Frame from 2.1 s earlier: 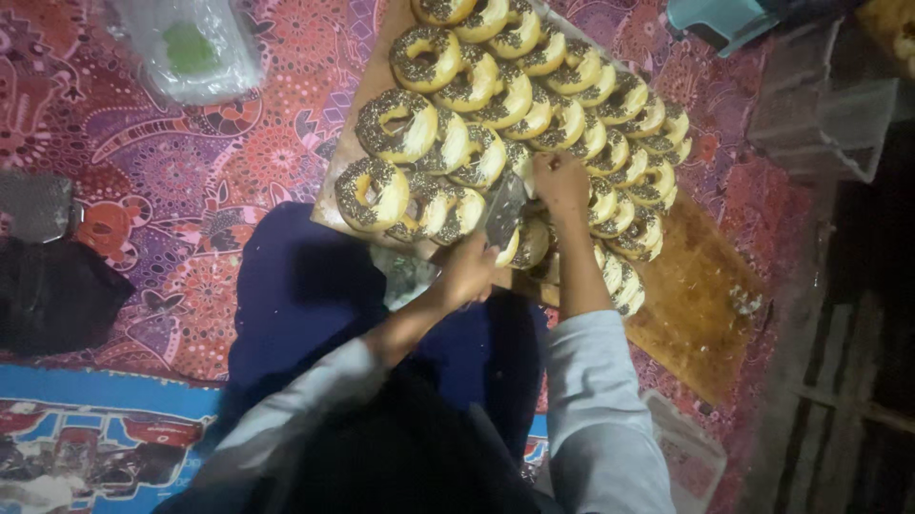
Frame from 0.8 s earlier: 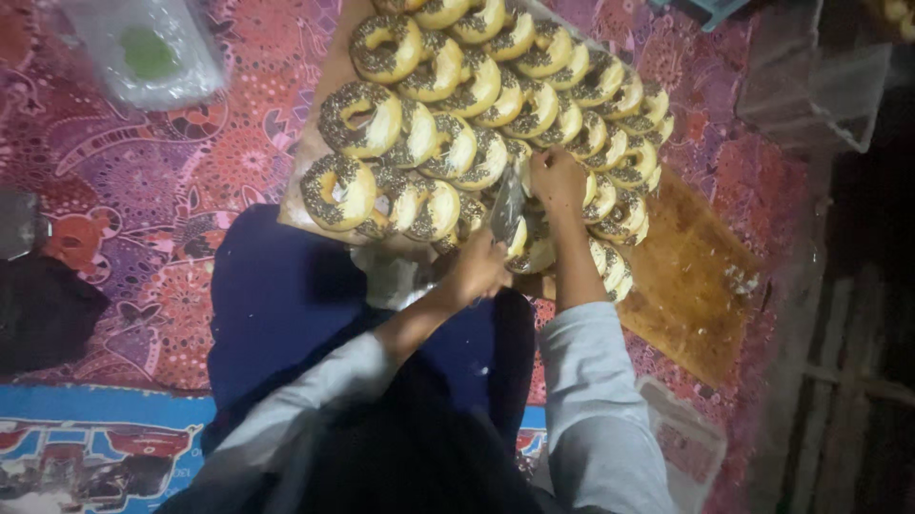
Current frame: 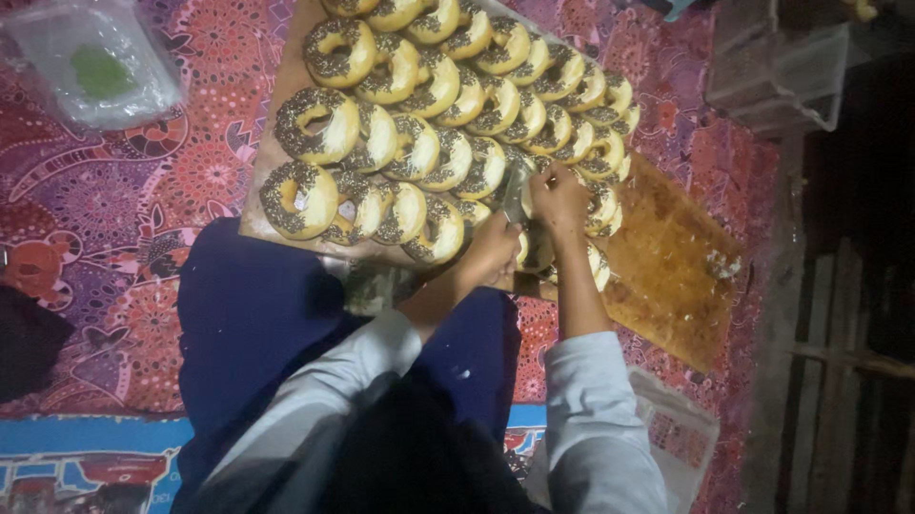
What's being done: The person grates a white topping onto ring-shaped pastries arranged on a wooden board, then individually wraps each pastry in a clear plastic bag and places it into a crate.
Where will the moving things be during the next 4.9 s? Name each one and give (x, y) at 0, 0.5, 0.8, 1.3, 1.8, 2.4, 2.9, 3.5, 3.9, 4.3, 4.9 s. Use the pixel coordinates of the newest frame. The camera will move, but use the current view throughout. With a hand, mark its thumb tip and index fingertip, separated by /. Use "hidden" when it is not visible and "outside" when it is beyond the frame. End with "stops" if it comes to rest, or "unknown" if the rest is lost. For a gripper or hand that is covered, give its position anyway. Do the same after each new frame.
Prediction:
flat metal hand grater: (515, 194) (507, 226) (523, 226) (537, 199) (526, 252) (571, 213) (560, 252) (589, 228) (594, 267) (604, 233) (601, 279)
small block of white cheese: (529, 196) (520, 182) (563, 187) (550, 199) (557, 192) (584, 211) (586, 203) (604, 219) (612, 219) (615, 231) (597, 224)
left hand: (515, 229)/(517, 227) (501, 259)/(509, 251) (511, 261)/(518, 249) (540, 232)/(542, 232) (519, 282)/(519, 286) (575, 241)/(578, 245) (554, 286)/(553, 298) (594, 259)/(591, 256) (584, 301)/(584, 304) (605, 260)/(608, 264) (589, 321)/(589, 315)
right hand: (536, 175)/(543, 181) (532, 160)/(539, 167) (576, 168)/(572, 178) (557, 176)/(564, 182) (567, 170)/(569, 177) (595, 188)/(599, 192) (596, 181)/(595, 188) (617, 196)/(620, 198) (621, 195)/(619, 208) (626, 213)/(627, 222) (606, 203)/(608, 212)

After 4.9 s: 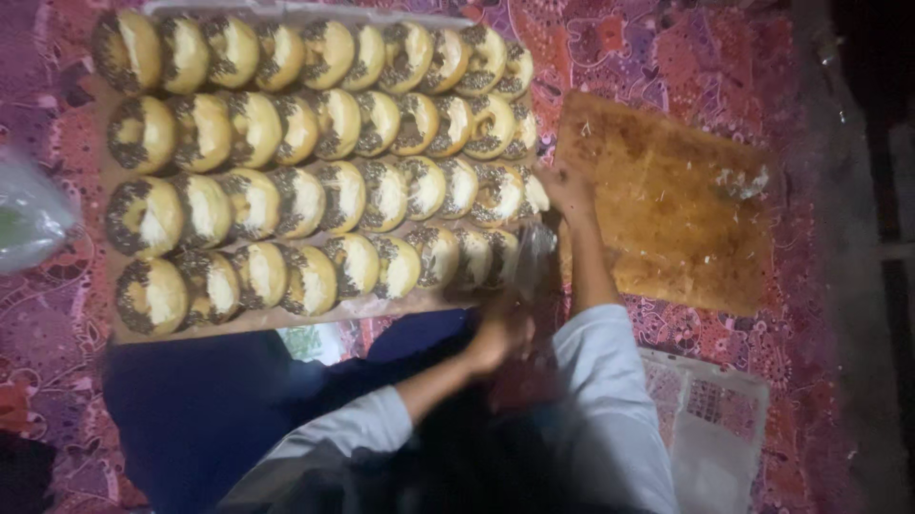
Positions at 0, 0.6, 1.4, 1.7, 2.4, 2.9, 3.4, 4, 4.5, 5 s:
flat metal hand grater: (533, 261) (287, 187) (199, 182) (226, 146) (242, 153) (270, 163) (319, 137) (343, 138) (354, 182) (383, 145)
small block of white cheese: (536, 193) (399, 112) (229, 115) (259, 111) (276, 98) (310, 115) (331, 124) (361, 107) (363, 114) (396, 114)
left hand: (530, 310)/(530, 304) (301, 241)/(311, 242) (218, 222)/(224, 227) (244, 186)/(254, 191) (259, 197)/(272, 205) (285, 200)/(296, 219) (338, 168)/(344, 173) (354, 175)/(363, 186) (359, 208)/(360, 220) (397, 175)/(401, 179)
right hand: (536, 168)/(547, 176) (396, 90)/(398, 91) (213, 89)/(236, 87) (245, 82)/(264, 89) (256, 69)/(286, 77) (294, 89)/(316, 88) (322, 93)/(339, 89) (349, 74)/(371, 83) (358, 80)/(374, 81) (391, 99)/(406, 97)

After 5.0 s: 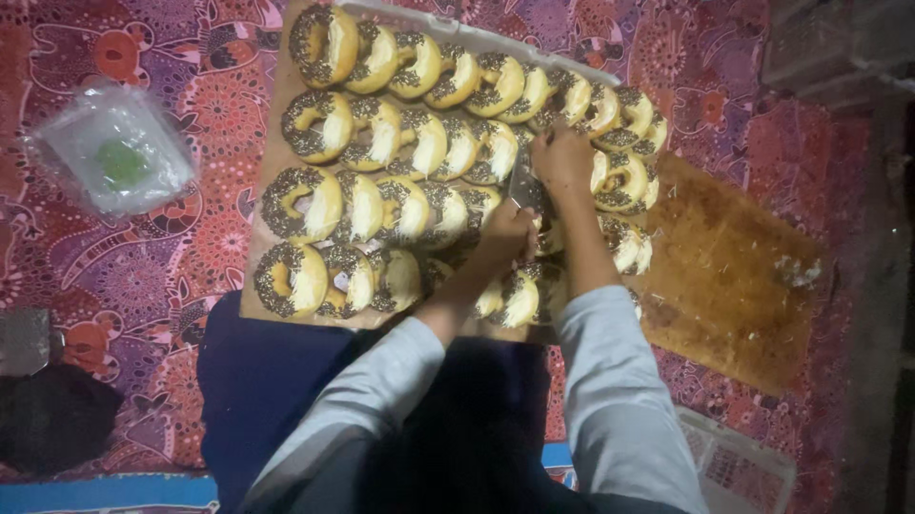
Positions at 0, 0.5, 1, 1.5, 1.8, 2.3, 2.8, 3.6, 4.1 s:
flat metal hand grater: (525, 178) (557, 181) (562, 220) (591, 191) (590, 227) (623, 207) (630, 204) (583, 284) (377, 93)
small block of white cheese: (540, 152) (574, 160) (566, 164) (586, 169) (599, 172) (622, 178) (645, 183) (641, 186) (446, 59)
left hand: (531, 209)/(533, 214) (557, 215)/(557, 226) (558, 256)/(563, 271) (592, 221)/(593, 229) (586, 254)/(591, 264) (625, 238)/(625, 245) (629, 240)/(629, 245) (572, 327)/(567, 345) (380, 135)/(391, 139)
right hand: (538, 137)/(549, 136) (584, 133)/(590, 140) (579, 141)/(589, 143) (608, 154)/(614, 154) (615, 142)/(619, 144) (641, 161)/(641, 163) (664, 158)/(661, 165) (657, 168)/(655, 166) (447, 25)/(456, 36)

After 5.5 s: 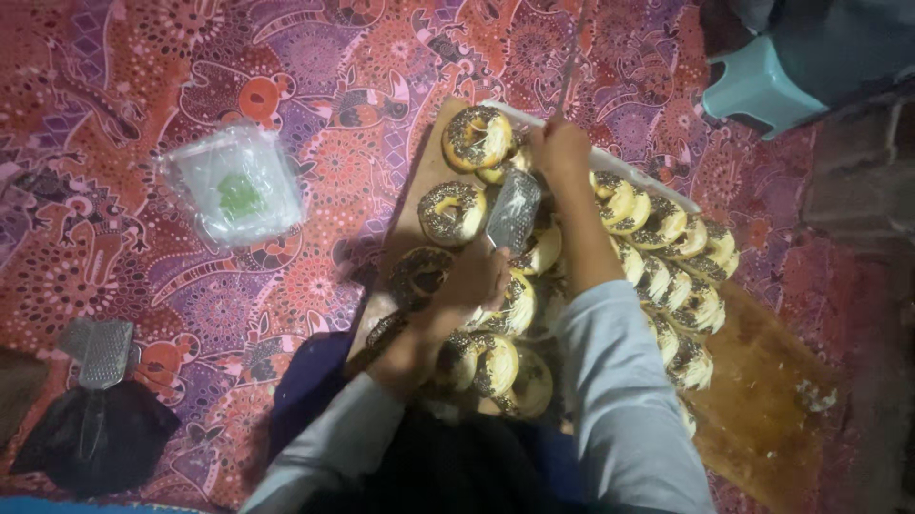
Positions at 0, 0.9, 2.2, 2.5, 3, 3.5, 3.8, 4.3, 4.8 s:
flat metal hand grater: (513, 213) (548, 204) (591, 248) (620, 218) (605, 256) (630, 233) (629, 263) (680, 249) (694, 244)
small block of white cheese: (526, 154) (576, 154) (592, 191) (597, 194) (606, 200) (622, 211) (631, 217) hidden hidden
left hand: (502, 251)/(503, 250) (541, 243)/(535, 258) (581, 282)/(580, 288) (614, 248)/(613, 254) (595, 283)/(592, 305) (631, 258)/(628, 264) (617, 316)/(611, 325) (673, 278)/(670, 289) (686, 267)/(687, 277)
right hand: (536, 123)/(548, 127) (588, 130)/(588, 131) (608, 169)/(619, 170) (645, 173)/(648, 176) (623, 177)/(631, 175) (643, 191)/(650, 193) (650, 189)/(661, 189) (672, 197)/(676, 204) (717, 208)/(719, 215)

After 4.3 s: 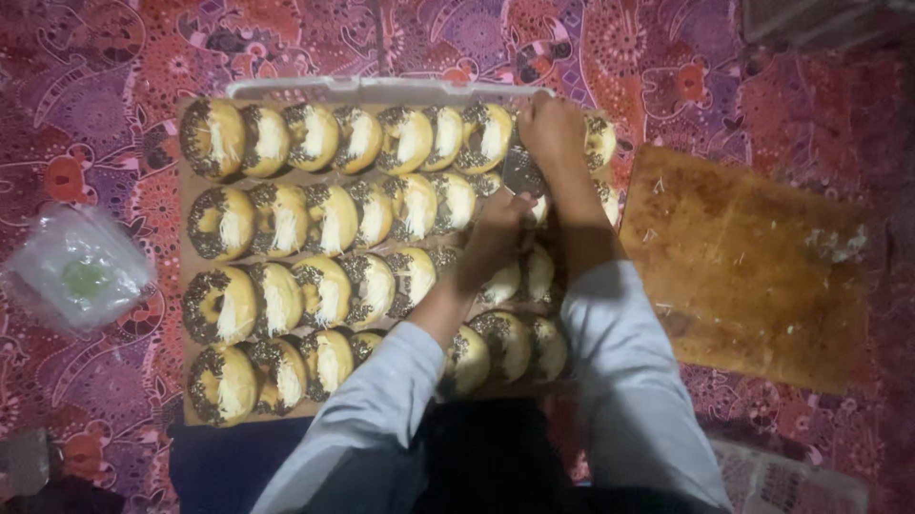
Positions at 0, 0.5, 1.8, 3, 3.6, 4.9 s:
flat metal hand grater: (522, 168) (547, 154) (558, 169) (571, 199) (114, 305) (621, 147)
small block of white cheese: hidden hidden hidden (569, 144) (672, 216) (655, 124)
left hand: (528, 201)/(530, 214) (552, 180)/(555, 191) (559, 201)/(557, 205) (569, 227)/(570, 241) (150, 363)/(176, 379) (623, 182)/(622, 196)
right hand: (525, 110)/(537, 114) (564, 102)/(573, 108) (571, 118)/(572, 115) (582, 120)/(588, 127) (662, 229)/(663, 214) (654, 123)/(653, 124)

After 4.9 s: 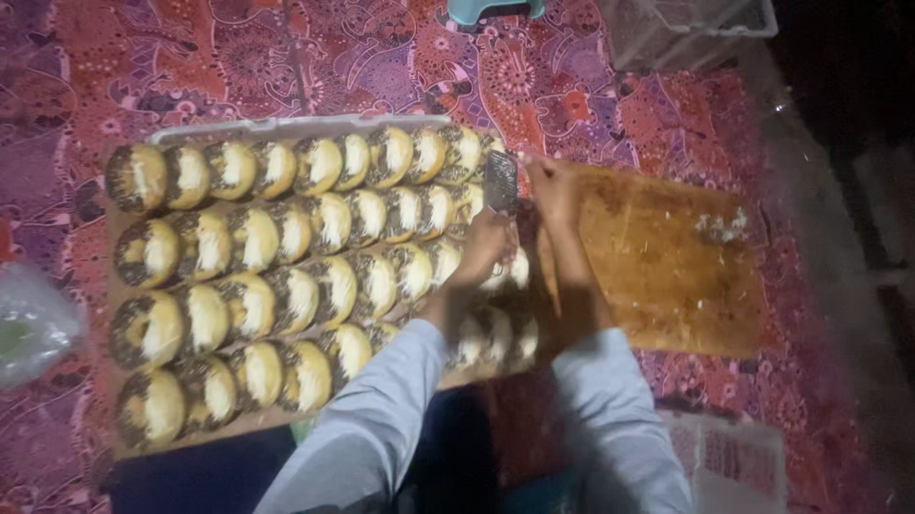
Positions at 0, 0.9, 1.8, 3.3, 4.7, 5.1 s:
flat metal hand grater: (500, 184) (503, 175) (489, 207) (498, 163) (107, 421) (34, 510)
small block of white cheese: (530, 161) (507, 160) (516, 144) (509, 159) (477, 142) hidden
left hand: (508, 214)/(509, 227) (515, 197)/(514, 204) (519, 265)/(509, 265) (508, 188)/(515, 194) (141, 461)/(166, 451) outside
right hand: (528, 161)/(530, 162) (506, 153)/(507, 149) (524, 138)/(519, 138) (511, 155)/(517, 154) (481, 130)/(468, 139) (102, 440)/(103, 457)

